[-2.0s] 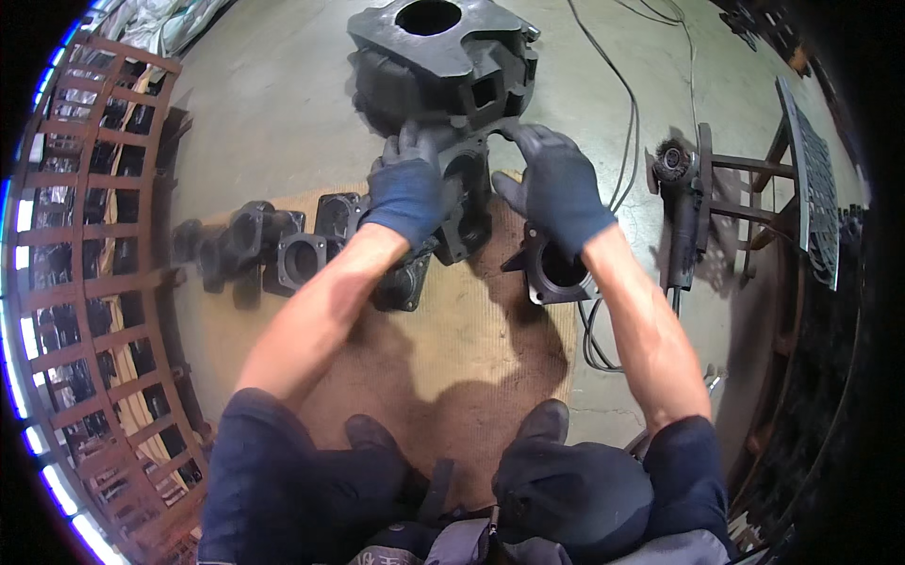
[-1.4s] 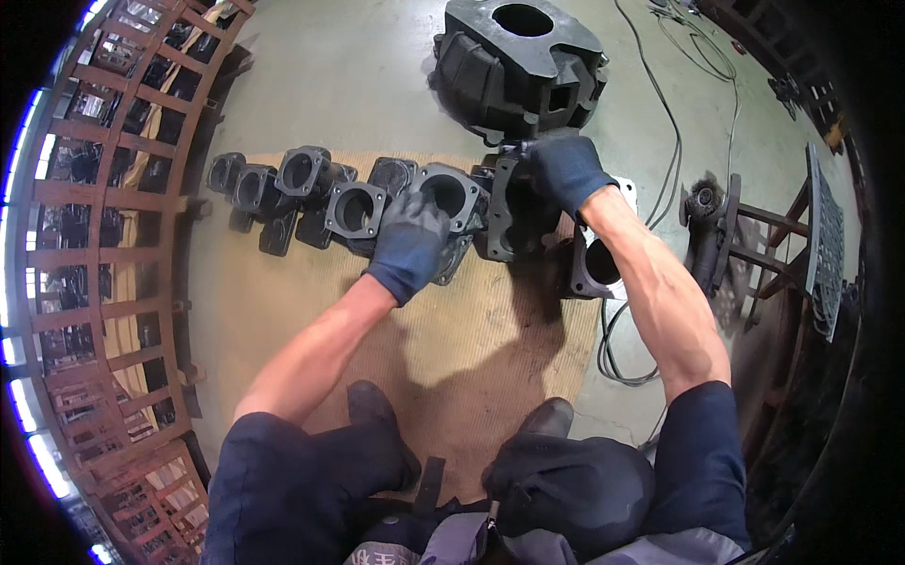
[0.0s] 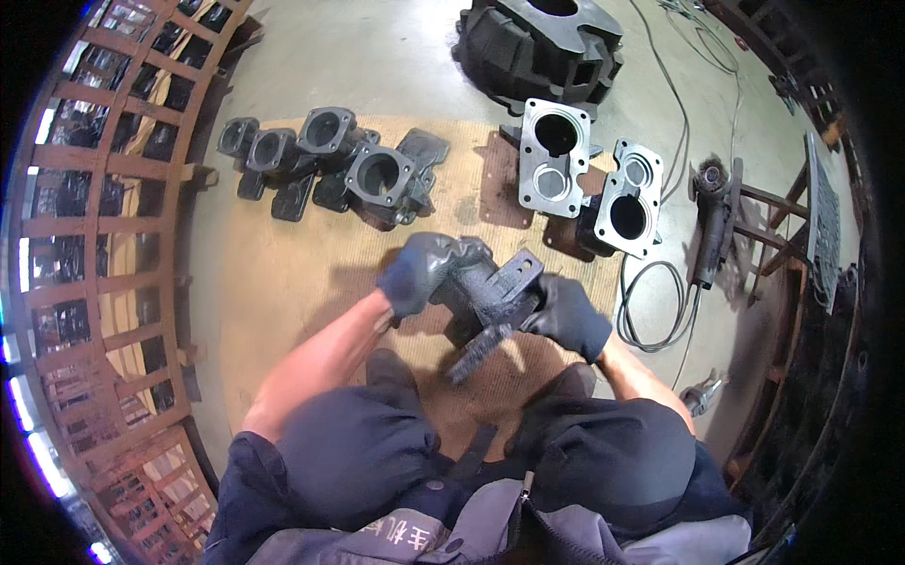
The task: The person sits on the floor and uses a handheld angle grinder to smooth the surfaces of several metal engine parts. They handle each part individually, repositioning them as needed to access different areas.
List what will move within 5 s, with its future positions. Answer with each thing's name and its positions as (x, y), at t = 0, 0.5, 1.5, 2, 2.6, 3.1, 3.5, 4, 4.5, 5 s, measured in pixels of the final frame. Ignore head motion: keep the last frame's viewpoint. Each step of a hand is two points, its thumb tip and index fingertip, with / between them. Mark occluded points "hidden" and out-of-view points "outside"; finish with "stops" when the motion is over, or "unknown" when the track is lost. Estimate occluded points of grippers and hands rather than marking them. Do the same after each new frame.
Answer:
flanged metal engine casting: (488, 299) (486, 244) (468, 238) stops
flanged metal engine casting: (389, 182) (389, 182) (371, 219) (375, 238) (387, 223) (370, 218) stops
flanged metal engine casting: (334, 147) (334, 147) (334, 147) (334, 147) (334, 147) (333, 156) (364, 149) (383, 117) (361, 129) (414, 94)
left hand: (459, 260)/(468, 265) (467, 253)/(471, 248) (385, 165)/(378, 172) (397, 137)/(391, 125) (405, 204)/(388, 204) (335, 207)/(334, 209) (346, 191)/(355, 189) (370, 128)/(379, 134) (371, 98)/(361, 107) (379, 114)/(369, 121)
right hand: (508, 322)/(520, 300) (518, 258)/(531, 271) (478, 205)/(500, 201) (450, 180)/(476, 176) (422, 194)/(439, 180) (343, 157)/(350, 146) (374, 129)/(374, 116) (395, 80)/(407, 83) (392, 107)/(399, 117) (451, 85)/(456, 92)

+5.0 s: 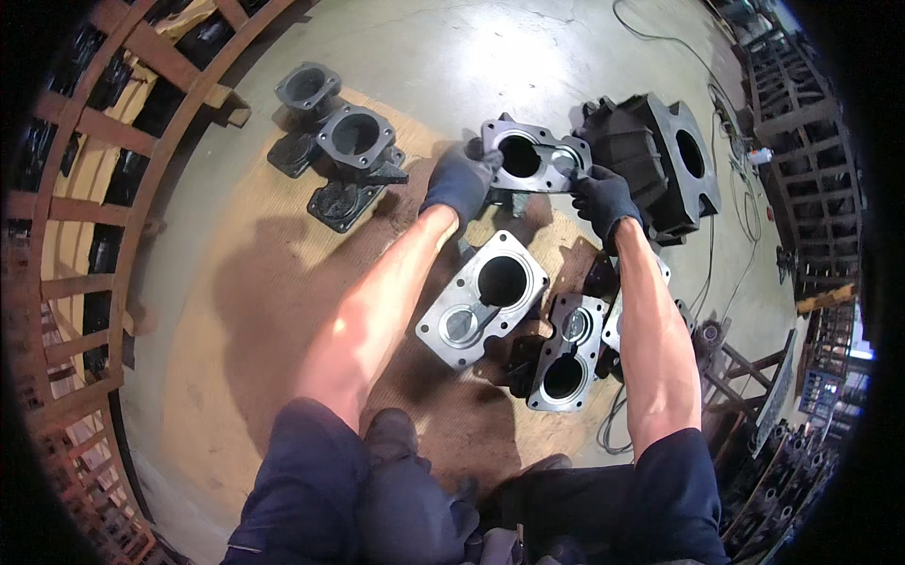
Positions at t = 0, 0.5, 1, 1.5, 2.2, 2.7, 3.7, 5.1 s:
flanged metal engine casting: (353, 160) (337, 153) (369, 214) (358, 224) (394, 125) stops
flanged metal engine casting: (304, 109) (304, 109) (304, 109) (304, 109) (304, 109) (308, 108) (267, 217) (277, 286)
left hand: (491, 160)/(469, 156) (418, 144)/(390, 123) (383, 173)/(366, 169) (402, 150)/(377, 167) (364, 127)/(372, 107) (333, 116)/(322, 105) (261, 179)/(264, 191) (267, 280)/(260, 267)
right hand: (571, 171)/(569, 179) (584, 173)/(595, 174) (579, 183)/(597, 154) (357, 272)/(356, 246) (424, 135)/(433, 112) (402, 168)/(413, 130) (436, 191)/(446, 159) (710, 345)/(711, 335)

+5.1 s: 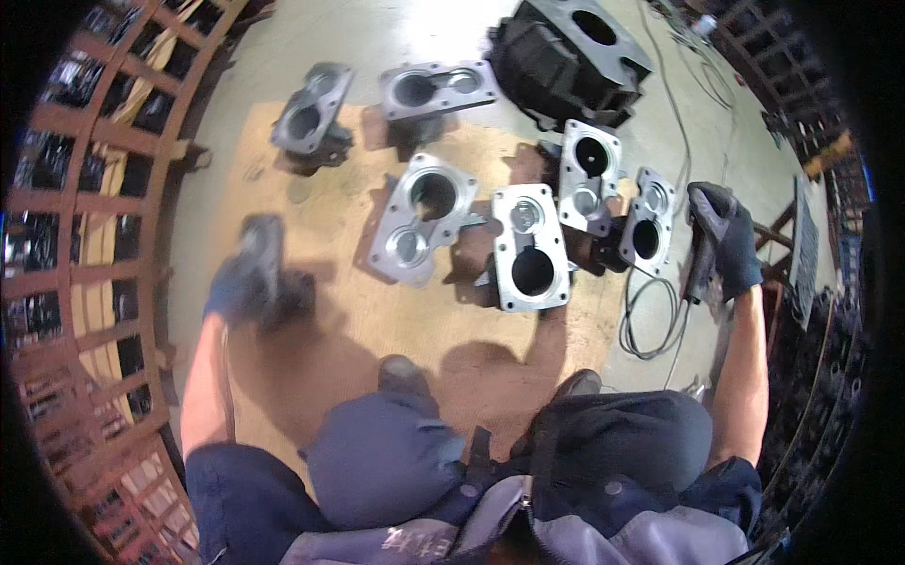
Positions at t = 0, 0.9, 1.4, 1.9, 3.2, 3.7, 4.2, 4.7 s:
angle grinder with wire brush: (701, 251) (701, 251) (716, 239) (712, 269) (724, 292) (716, 313) (692, 309) (689, 301)
flanged metal engine casting: (269, 271) (257, 227) (309, 216) stops
left hand: (259, 268)/(253, 262) (245, 223)/(234, 216) (625, 259)/(645, 233) (665, 353)/(668, 313) (686, 378)/(690, 350) (697, 398)/(700, 389) (694, 390)/(702, 373) (693, 379)/(703, 365)
right hand: (695, 199)/(695, 192) (692, 343)/(694, 346) (697, 253)/(716, 258) (682, 286)/(689, 291) (725, 301)/(708, 297) (703, 338)/(695, 321) (681, 339)/(691, 322) (681, 332)/(691, 311)

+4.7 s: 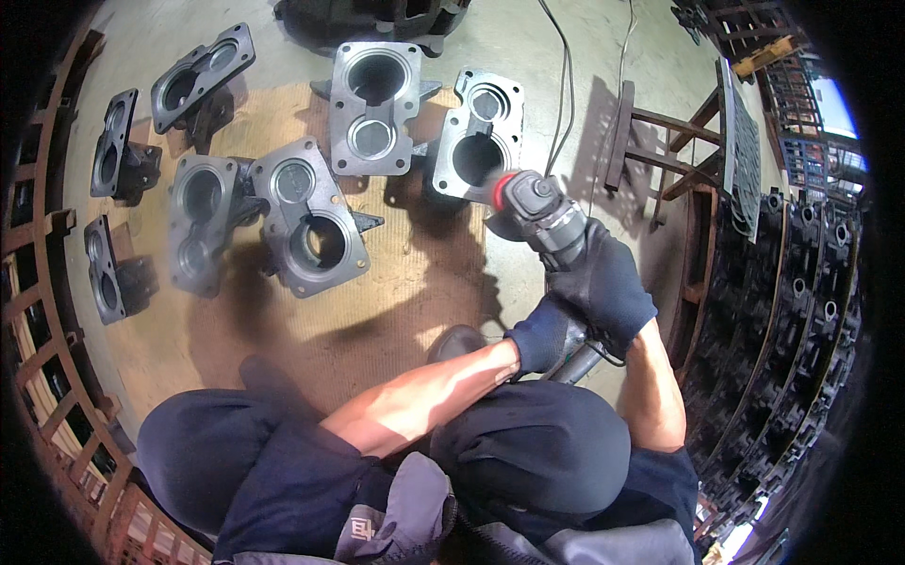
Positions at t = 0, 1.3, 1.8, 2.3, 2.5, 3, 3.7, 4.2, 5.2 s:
angle grinder with wire brush: (554, 233) (531, 232) (512, 231) (529, 186) (524, 203) (529, 184) (525, 101) stops
left hand: (597, 322)/(610, 301) (587, 301)/(598, 285) (573, 285)/(582, 266) (584, 254)/(596, 234) (573, 262)/(587, 245) (592, 247)/(596, 227) (606, 186)/(605, 167) (614, 184)/(615, 169) (595, 176)/(600, 157)
right hand: (557, 274)/(571, 241) (542, 276)/(554, 239) (531, 268)/(538, 231) (538, 227)/(549, 197) (540, 250)/(551, 214) (547, 224)/(556, 190) (546, 137)/(551, 116) (550, 143)/(555, 117) (544, 140)/(546, 116)

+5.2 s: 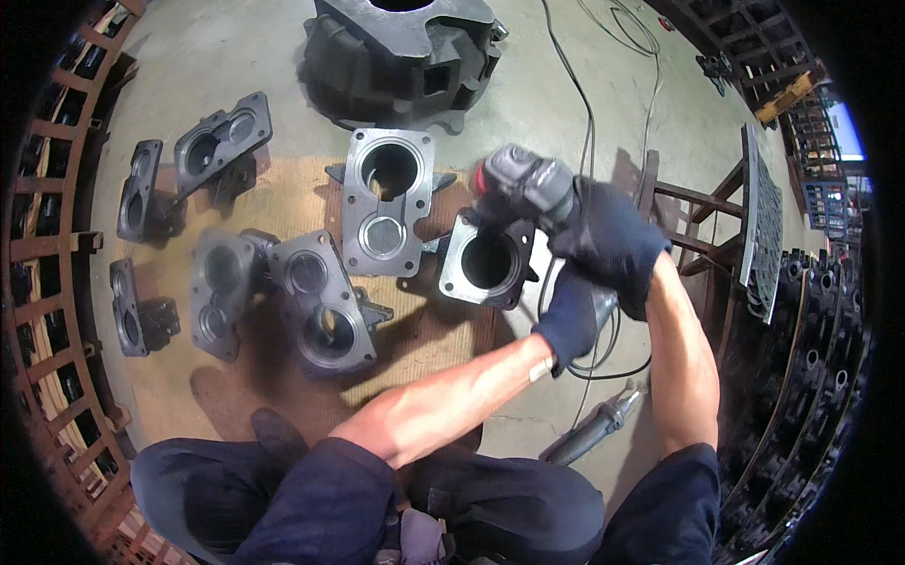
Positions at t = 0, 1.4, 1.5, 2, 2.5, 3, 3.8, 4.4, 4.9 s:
angle grinder with wire brush: (543, 198) (553, 193) (536, 191) (545, 206) (545, 197) (569, 288) (572, 291) (576, 273) (576, 249)
left hand: (608, 270)/(615, 248) (625, 281)/(629, 265) (614, 272)/(618, 258) (607, 278)/(618, 262) (612, 275)/(619, 258) (613, 354)/(620, 332) (615, 375)/(620, 350) (617, 363)/(621, 330) (622, 343)/(623, 323)
right hand: (556, 241)/(562, 211) (573, 240)/(580, 212) (559, 236)/(567, 205) (562, 252)/(571, 222) (563, 242)/(572, 213) (577, 327)/(580, 295) (574, 337)/(580, 302) (579, 313)/(586, 280) (576, 294)/(584, 268)

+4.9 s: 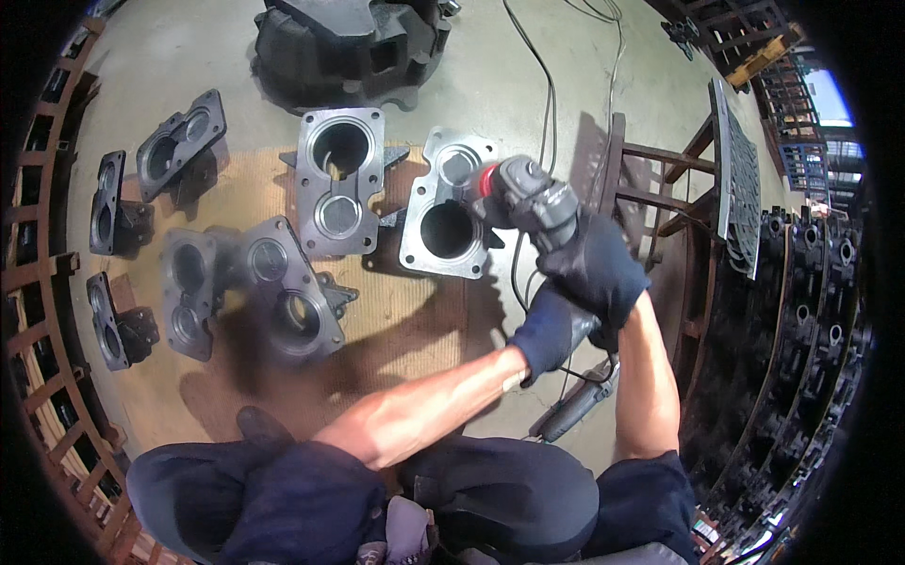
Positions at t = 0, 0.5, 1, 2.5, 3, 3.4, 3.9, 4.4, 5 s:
angle grinder with wire brush: (543, 212) (532, 261) (529, 304) (536, 205) (537, 204) (512, 157) (515, 156) (509, 157) (492, 152)
left hand: (602, 306)/(602, 285) (586, 354)/(591, 327) (571, 365)/(583, 354) (596, 311)/(598, 281) (599, 308)/(603, 278) (594, 259)/(591, 235) (600, 259)/(600, 235) (595, 258)/(595, 229) (578, 255)/(575, 228)
right hand: (546, 258)/(553, 230) (532, 306)/(539, 274) (532, 348)/(543, 309) (544, 256)/(555, 225) (545, 254)/(555, 228) (531, 205)/(542, 184) (533, 207)/(543, 176) (533, 204)/(545, 177) (513, 200)/(522, 172)

